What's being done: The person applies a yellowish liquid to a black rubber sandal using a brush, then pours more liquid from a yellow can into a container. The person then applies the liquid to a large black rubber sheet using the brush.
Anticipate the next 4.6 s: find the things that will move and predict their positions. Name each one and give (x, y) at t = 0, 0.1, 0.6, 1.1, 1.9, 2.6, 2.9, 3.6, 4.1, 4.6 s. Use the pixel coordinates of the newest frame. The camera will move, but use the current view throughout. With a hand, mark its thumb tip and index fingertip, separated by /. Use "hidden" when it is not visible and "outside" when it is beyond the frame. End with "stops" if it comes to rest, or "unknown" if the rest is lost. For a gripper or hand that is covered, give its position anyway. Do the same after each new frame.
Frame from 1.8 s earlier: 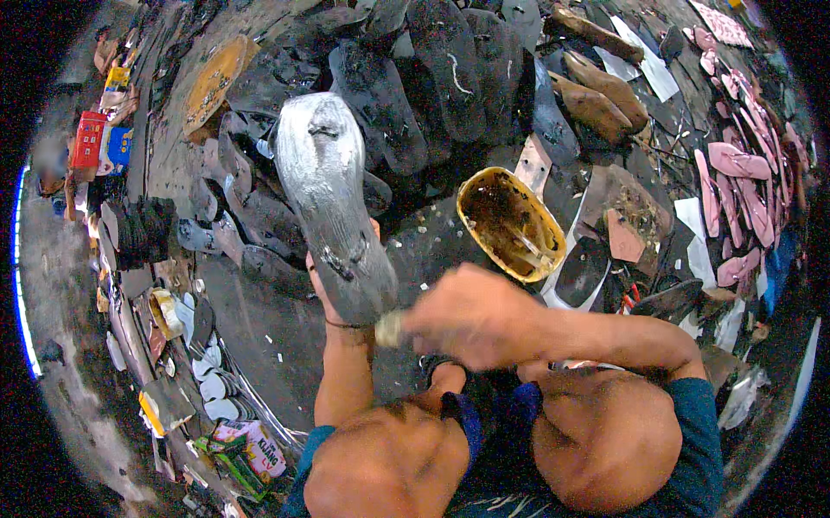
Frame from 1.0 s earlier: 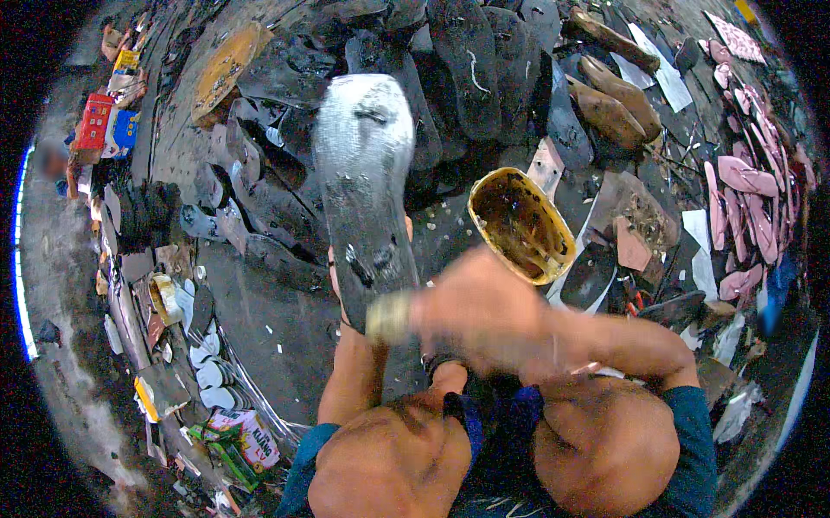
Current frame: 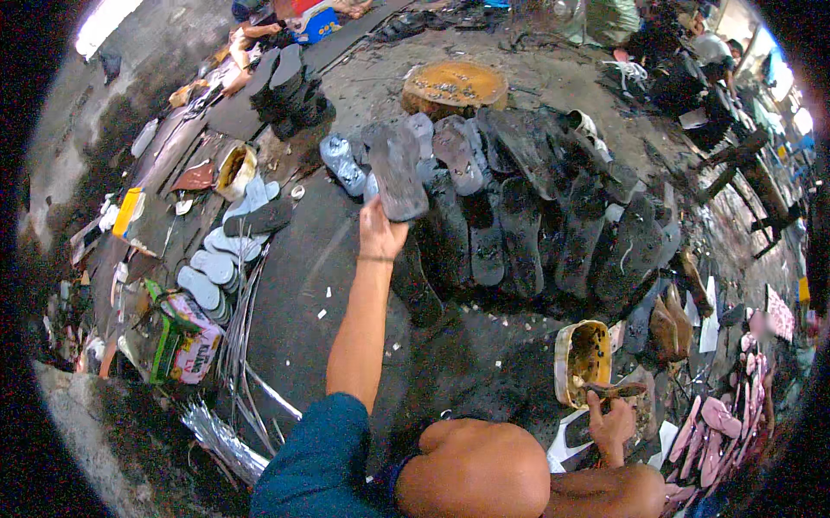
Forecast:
black rubber sandal sole: (397, 170) (380, 128) (365, 146) stops
glue brush: (612, 388) (606, 385) hidden hidden (610, 426) hidden hidden hidden hidden hidden
bundle of silver strips: (223, 440) (223, 440) (223, 440) (223, 440) (223, 440) (223, 440) (227, 481) (234, 472) (217, 378) (259, 293)
left hand: (379, 192)/(388, 177) (366, 160)/(376, 150) (368, 405)/(352, 385) (276, 428)/(258, 416) (373, 381)/(365, 359) (336, 476)/(313, 469) (259, 461)/(241, 464) (264, 452)/(239, 462) (251, 362)/(214, 350) (294, 449)/(265, 457)
right hand: (588, 393)/(597, 393) (588, 394)/(599, 393) (594, 387)/(601, 378) (570, 401)/(574, 394) (606, 425)/(602, 423) (655, 286)/(658, 274) (632, 208)/(633, 185) (597, 275)/(595, 249) (613, 281)/(611, 255) (616, 278)/(613, 251)

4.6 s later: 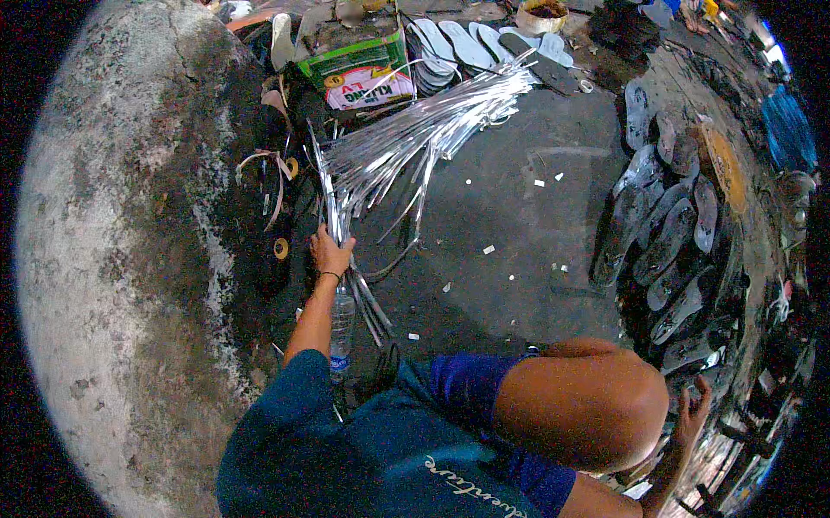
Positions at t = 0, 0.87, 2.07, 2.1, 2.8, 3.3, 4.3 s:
yellowish plastic glue tub: (618, 407) (618, 407) (602, 401) (601, 399) (600, 405) (729, 477) hidden
green and pink tin can: (359, 62) (350, 36) hidden hidden (364, 50) stops
left hand: (361, 241)/(323, 221) (385, 86)/(372, 58) (594, 391)/(604, 359) (592, 389)/(602, 357) (581, 386)/(595, 361) (719, 458)/(707, 405) unknown
right hand: (691, 396)/(703, 381) (677, 393)/(692, 380) (607, 418)/(605, 414) (607, 418)/(604, 414) (608, 428)/(608, 424) unknown

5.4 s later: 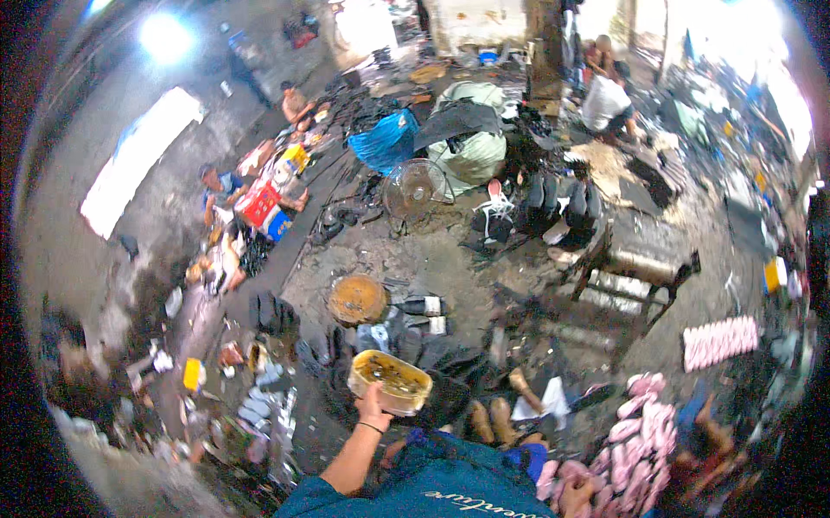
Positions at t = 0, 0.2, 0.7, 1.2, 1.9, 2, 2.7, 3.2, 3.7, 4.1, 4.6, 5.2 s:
yellowish plastic glue tub: (389, 382) (423, 389) (509, 344) (569, 255) (652, 232) (661, 225) (703, 188) (704, 178) (708, 158) (718, 146) (715, 163) (716, 156)
large black rubber sheet: (746, 227) (746, 227) (746, 227) (746, 227) (746, 227) (746, 227) (746, 227) (746, 227) (746, 227) (746, 227) (735, 222) (744, 189)
left hand: (376, 386)/(376, 383) (410, 391)/(418, 386) (502, 347)/(496, 346) (565, 252)/(561, 258) (652, 221)/(645, 233) (661, 214)/(654, 225) (702, 180)/(698, 190) (705, 174)/(698, 180) (709, 151)/(704, 159) (720, 136)/(714, 144) (717, 154)/(714, 158) (718, 148)/(713, 153)
right hand: (567, 479)/(573, 476) (628, 450)/(630, 447) (655, 419)/(656, 414) (670, 405)/(668, 409) (682, 395)/(679, 401) (715, 361)/(712, 365) (728, 321)/(725, 321) (755, 245)/(755, 249) (746, 207)/(745, 207) (742, 224)/(742, 226) (731, 239)/(734, 250) (743, 198)/(743, 200)

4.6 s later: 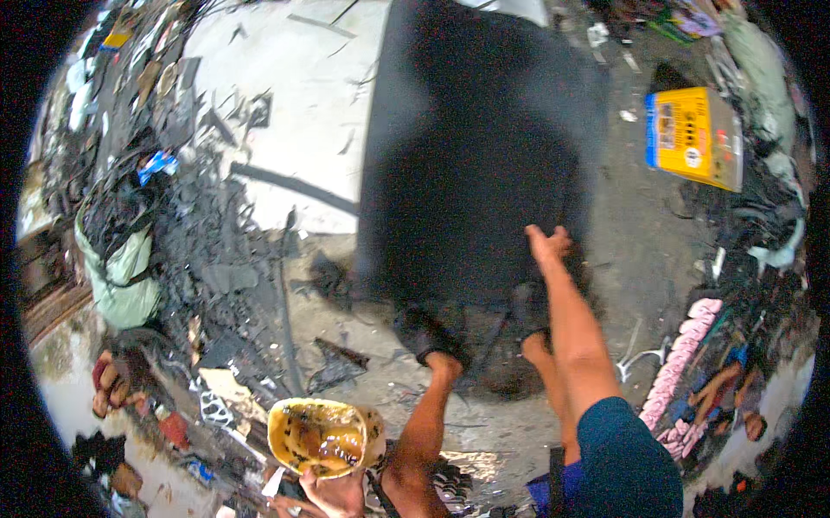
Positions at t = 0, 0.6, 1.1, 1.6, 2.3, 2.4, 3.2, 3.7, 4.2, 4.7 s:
yellowish plastic glue tub: (324, 438) (309, 467) (304, 472) (355, 295) (440, 313) (430, 278) (50, 279) hidden hidden hidden
large black rubber sheet: (467, 155) (384, 183) (324, 151) (376, 145) (376, 145) (376, 145) (376, 145) (376, 145) (376, 145) hidden
left hand: (305, 476)/(314, 454) (293, 499)/(304, 471) (295, 504)/(305, 485) (331, 324)/(340, 318) (404, 387)/(421, 364) (384, 381)/(402, 330) (48, 354)/(74, 316) unknown
right hand: (529, 229)/(561, 227) (466, 225)/(471, 218) (267, 324)/(270, 300) (623, 406)/(620, 411) (653, 334)/(647, 328) (665, 324)/(659, 320) (718, 231)/(710, 220) outside unknown

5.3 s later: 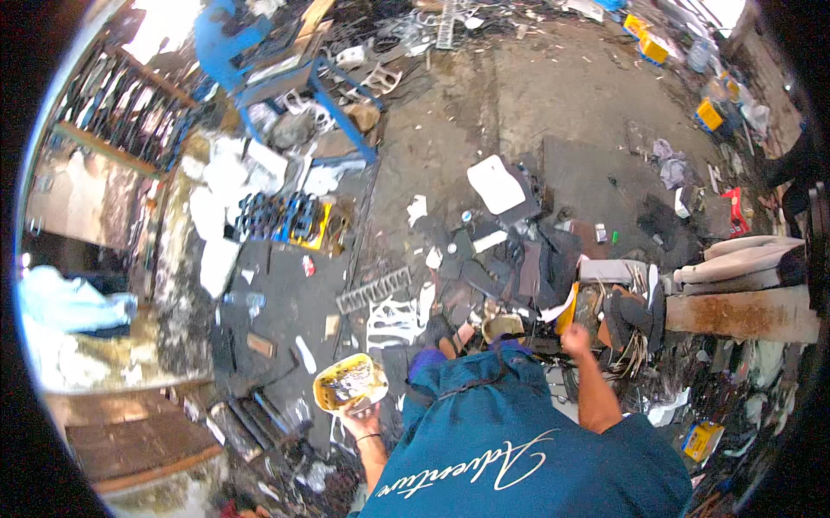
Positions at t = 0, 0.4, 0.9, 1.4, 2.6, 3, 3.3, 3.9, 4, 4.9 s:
yellowish plastic glue tub: (350, 385) (319, 244) (347, 110) (431, 18) outside outside (621, 9) (626, 54) (631, 51) (635, 46)
left hand: (359, 393)/(362, 385) (300, 252)/(310, 247) (343, 106)/(349, 113) (420, 18)/(422, 24) outside outside (620, 1)/(616, 3) (625, 47)/(622, 49) (627, 43)/(626, 42) (655, 41)/(656, 41)
right hand: (579, 328)/(578, 331) (510, 333)/(515, 332) (502, 89)/(506, 92) (489, 165)/(487, 169) (597, 90)/(598, 93) (684, 44)/(684, 48) (673, 42)/(673, 46) (672, 55)/(670, 59) (673, 56)/(672, 61) (667, 50)/(666, 51)

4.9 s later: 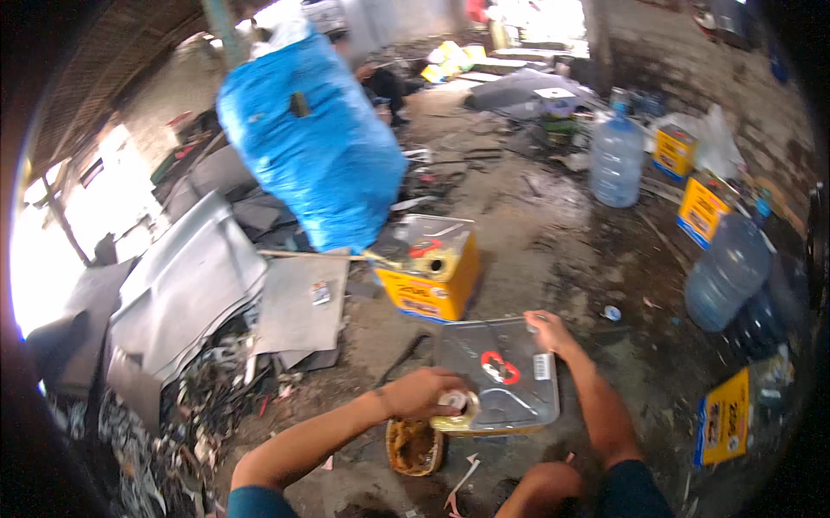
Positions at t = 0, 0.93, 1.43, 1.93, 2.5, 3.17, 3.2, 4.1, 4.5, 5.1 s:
yellow 206 glue can: (497, 376) (501, 380) (450, 413) (406, 431) (377, 432) (376, 435) (376, 435) (378, 428) (414, 422) (465, 404)
small round can cap: (453, 401) (449, 499) (449, 499) (449, 499) (449, 499) (449, 499) (449, 499) (449, 499) (449, 499) (459, 493)
left hand: (458, 415)/(469, 392) (467, 441)/(474, 429) (446, 448)/(480, 423) (443, 447)/(468, 425) (446, 457)/(467, 432) (457, 457)/(479, 437) (456, 457)/(477, 437) (448, 453)/(478, 430) (438, 456)/(466, 430) (467, 499)/(465, 492)
right hand: (531, 315)/(528, 314) (572, 310)/(556, 311) (480, 410)/(504, 352) (415, 449)/(425, 381) (395, 472)/(375, 405) (383, 491)/(356, 426) (384, 492)/(355, 426) (385, 492)/(353, 426) (442, 408)/(463, 358) (521, 337)/(526, 336)

